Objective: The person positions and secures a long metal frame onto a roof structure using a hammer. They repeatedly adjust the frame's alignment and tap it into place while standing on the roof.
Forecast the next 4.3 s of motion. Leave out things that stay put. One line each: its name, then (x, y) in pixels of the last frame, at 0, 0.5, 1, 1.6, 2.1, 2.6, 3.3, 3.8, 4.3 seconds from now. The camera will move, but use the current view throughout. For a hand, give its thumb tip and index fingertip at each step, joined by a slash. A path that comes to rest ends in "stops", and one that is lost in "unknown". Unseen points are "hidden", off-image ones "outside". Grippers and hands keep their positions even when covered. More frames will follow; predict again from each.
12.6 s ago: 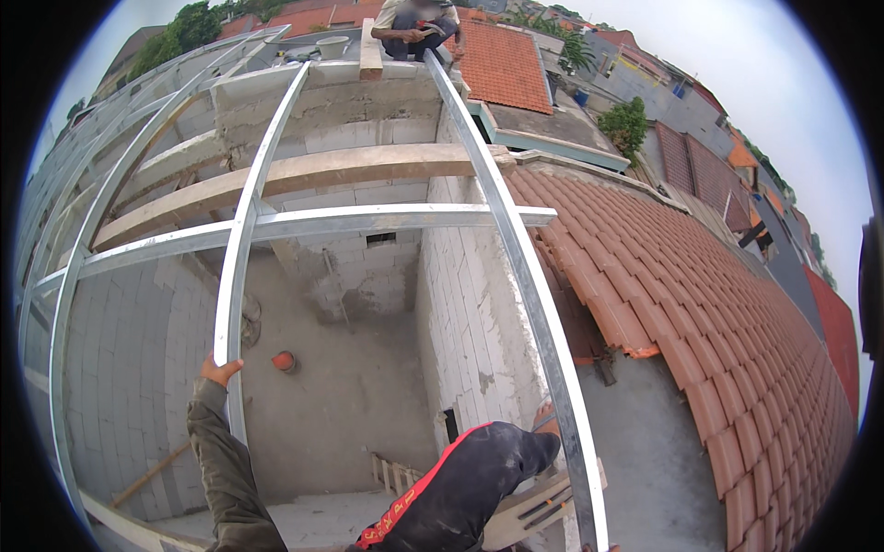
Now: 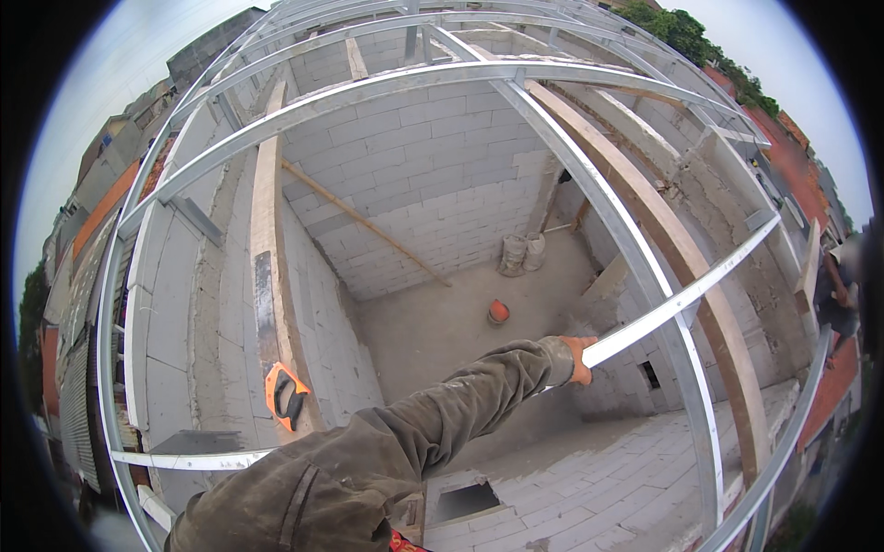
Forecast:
long silver metal beam: hidden hidden hidden (714, 546) hidden hidden hidden outside hidden

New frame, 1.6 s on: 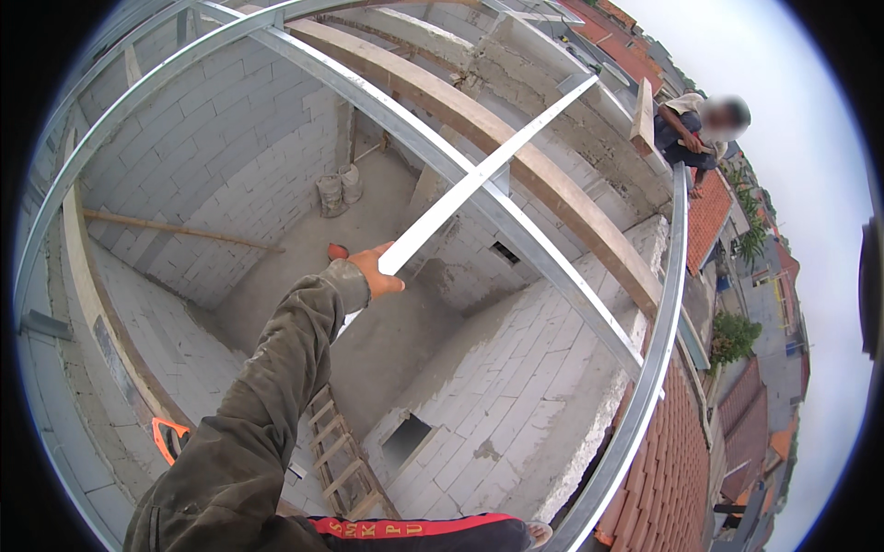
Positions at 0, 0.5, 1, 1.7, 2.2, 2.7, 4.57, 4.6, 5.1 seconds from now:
long silver metal beam: (649, 386) hidden hidden hidden (624, 446) hidden hidden hidden hidden

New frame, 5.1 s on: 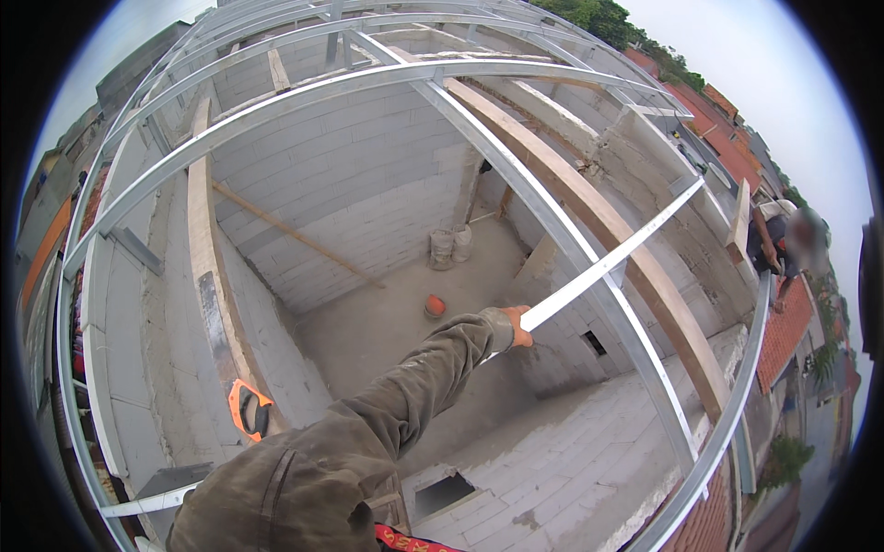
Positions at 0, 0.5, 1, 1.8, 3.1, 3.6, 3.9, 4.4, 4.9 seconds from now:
long silver metal beam: hidden hidden hidden hidden (664, 515) (667, 510) (663, 529) (669, 526) outside
left hand: (529, 343)/(529, 312) (525, 341)/(527, 310) (527, 341)/(528, 310) (522, 341)/(520, 309) (507, 323)/(504, 307) (500, 304)/(488, 284) (514, 319)/(498, 303) (467, 291)/(470, 260) (415, 302)/(410, 263)

